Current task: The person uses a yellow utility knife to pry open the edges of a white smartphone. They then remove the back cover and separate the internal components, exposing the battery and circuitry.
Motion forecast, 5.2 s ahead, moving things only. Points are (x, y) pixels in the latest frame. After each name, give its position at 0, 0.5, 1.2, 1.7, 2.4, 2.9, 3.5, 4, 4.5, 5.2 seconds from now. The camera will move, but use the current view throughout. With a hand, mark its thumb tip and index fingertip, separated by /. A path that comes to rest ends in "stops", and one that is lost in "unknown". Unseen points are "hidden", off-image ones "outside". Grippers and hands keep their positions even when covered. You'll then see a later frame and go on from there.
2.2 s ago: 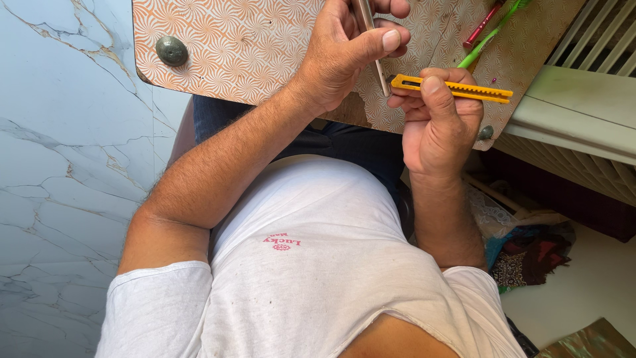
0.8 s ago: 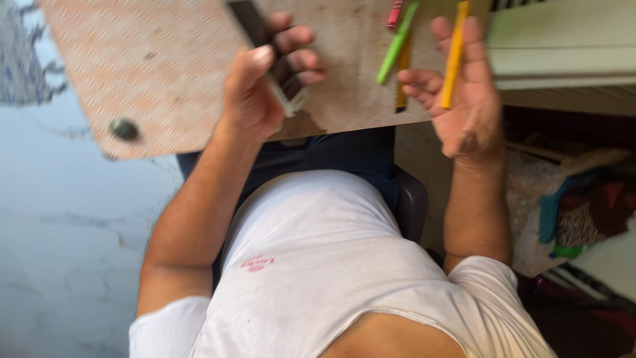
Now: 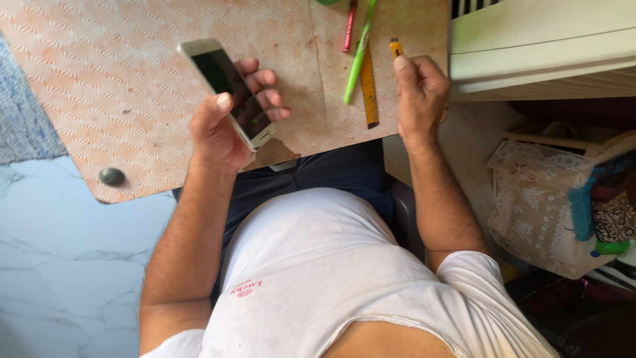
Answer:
yellow utility knife: (399, 53) (404, 32) stops
white and gold smartphone: (228, 94) (251, 95) (282, 88) (299, 69) (292, 74) (291, 74) (288, 76) (276, 104) (244, 97) (254, 104)
metal SIM card tray: hidden hidden hidden hidden hidden hidden hidden (212, 95) (243, 58) (260, 70)
left hand: (225, 97)/(254, 66) (233, 94)/(271, 49) (267, 96)/(292, 79) (252, 116)/(263, 101) (252, 114)/(246, 95) (255, 113)/(245, 92) (240, 103)/(227, 76) (238, 117)/(239, 104) (233, 93)/(234, 65) (248, 95)/(247, 66)
right hand: (398, 57)/(396, 71) (362, 73)/(373, 52) (294, 111)/(280, 93) (300, 103)/(294, 86) (294, 106)/(293, 93) (294, 99)/(293, 91) (289, 101)/(284, 90) (308, 96)/(305, 78) (291, 93)/(288, 90) (278, 52)/(280, 63)

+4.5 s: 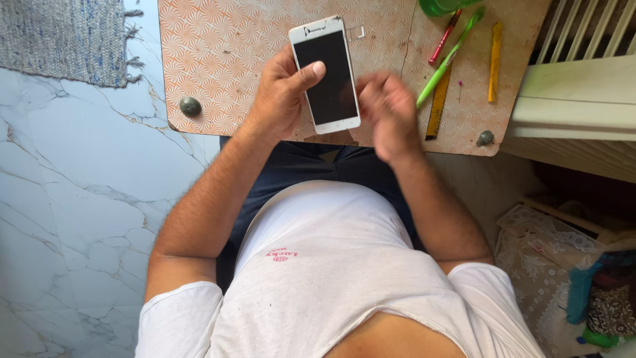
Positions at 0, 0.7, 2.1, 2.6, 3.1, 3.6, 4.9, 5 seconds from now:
white and gold smartphone: (325, 76) (331, 85) (294, 68) (231, 73) (326, 94) (332, 85) (358, 106) (358, 106)
metal SIM card tray: (356, 33) (362, 51) (336, 55) (266, 37) stops
left hand: (320, 67)/(325, 44) (332, 74)/(334, 50) (282, 55)/(290, 22) (200, 31)/(239, 16) (312, 57)/(351, 52) (300, 29)/(343, 30) (347, 86)/(344, 59) (348, 85)/(344, 60)
right hand: (369, 85)/(364, 83) (370, 45)/(368, 56) (349, 48)/(348, 58) (290, 13)/(315, 33) outside/(426, 323) (367, 158)/(398, 106) (360, 132)/(345, 71) (359, 132)/(343, 72)

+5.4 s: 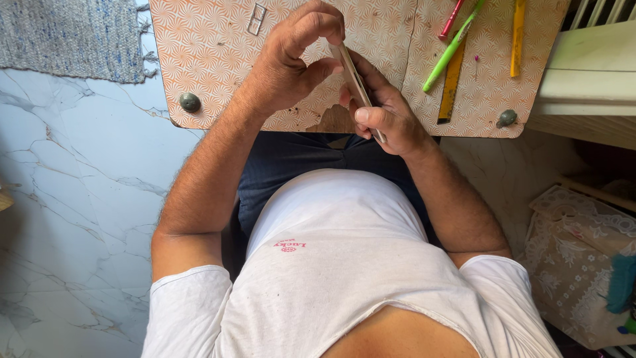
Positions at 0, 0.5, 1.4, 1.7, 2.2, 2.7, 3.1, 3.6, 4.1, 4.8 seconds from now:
white and gold smartphone: (360, 88) (364, 86) (379, 93) (379, 96) (383, 82) (387, 89) (386, 87) (381, 97) (386, 98) (380, 95)
left hand: (348, 67)/(342, 37) (355, 74)/(348, 41) (367, 97)/(374, 78) (371, 97)/(373, 75) (364, 69)/(359, 37) (358, 68)/(364, 27) (373, 108)/(360, 32) (355, 55)/(366, 38) (364, 70)/(370, 40) (366, 64)/(365, 59)
right hand: (363, 116)/(348, 53) (362, 114)/(354, 50) (379, 129)/(377, 57) (378, 130)/(377, 61) (409, 98)/(362, 76) (413, 90)/(372, 81) (413, 89)/(372, 81) (399, 96)/(362, 89) (401, 98)/(365, 89) (401, 84)/(371, 84)

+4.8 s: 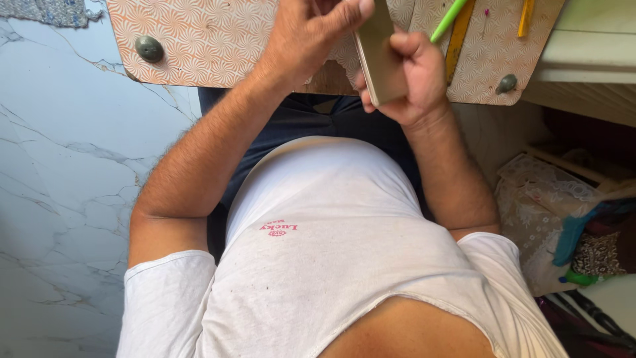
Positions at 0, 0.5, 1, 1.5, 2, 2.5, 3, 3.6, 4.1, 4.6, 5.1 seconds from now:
white and gold smartphone: (379, 48) (373, 10) (365, 18) (375, 40) (363, 54) (371, 44) (372, 29) (369, 30) (368, 30) (367, 27) (369, 22)
left hand: (367, 6)/(364, 1) outside outside (360, 17)/outside (355, 32)/outside (366, 22)/outside (363, 14)/outside (357, 10)/outside (356, 8)/outside (355, 5)/outside (353, 5)/outside
right hand: (401, 36)/(368, 34) outside/(357, 5) (406, 8)/outside (375, 69)/outside (361, 84)/(355, 7) (372, 75)/outside (379, 52)/outside (373, 52)/outside (373, 47)/outside (373, 41)/outside (376, 34)/outside

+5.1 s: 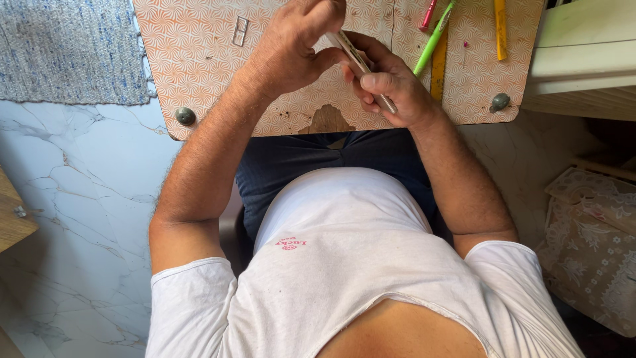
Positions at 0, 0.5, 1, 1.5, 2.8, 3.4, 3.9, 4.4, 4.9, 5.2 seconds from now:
white and gold smartphone: (362, 70) (362, 71) (360, 68) (363, 69) (366, 63) (350, 58) (350, 63) (355, 60) (353, 68) (346, 73)
left hand: (347, 59)/(335, 31) (367, 103)/(364, 65) (366, 105)/(366, 66) (370, 104)/(373, 67) (374, 108)/(367, 92) (337, 58)/(303, 10) (339, 51)/outside (346, 58)/outside (373, 105)/(369, 98) (364, 108)/(363, 100)
right hand: (367, 79)/(343, 36) (368, 49)/(345, 38) (366, 45)/(345, 26) (362, 41)/(341, 46) (361, 48)/(348, 43) (362, 66)/(339, 22) (362, 80)/(347, 24) (363, 67)/(342, 20) (359, 41)/(333, 28) (342, 57)/(330, 56)

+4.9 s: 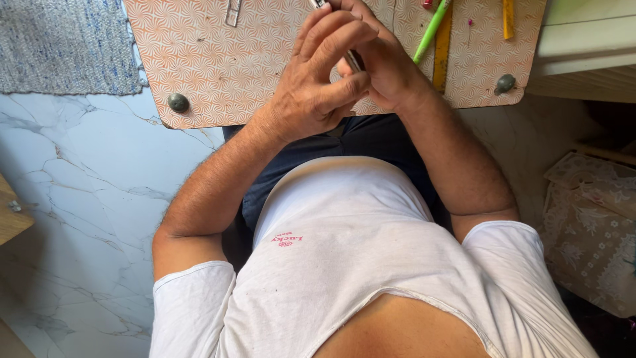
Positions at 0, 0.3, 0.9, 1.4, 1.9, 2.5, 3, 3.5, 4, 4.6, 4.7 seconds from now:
white and gold smartphone: (348, 53) (341, 58) (338, 57) (307, 20) (307, 21) (307, 22) (308, 21) (331, 61) (334, 60) (311, 21) (309, 22)
left hand: (369, 92)/(365, 84) (361, 95)/(359, 87) (354, 100)/(354, 90) (351, 103)/(345, 95) (348, 100)/(336, 97) (351, 103)/(336, 100) (350, 101)/(336, 99) (346, 107)/(333, 102) (345, 109)/(341, 101) (345, 99)/(333, 93) (347, 97)/(334, 97)
right hand: (354, 22)/(327, 9) (336, 41)/(324, 39) (327, 66)/(321, 45) (327, 58)/(318, 52) (325, 55)/(314, 40) (323, 54)/(312, 40) (324, 55)/(314, 39) (329, 45)/(314, 37) (327, 53)/(319, 47) (323, 56)/(319, 56) (323, 60)/(317, 49)

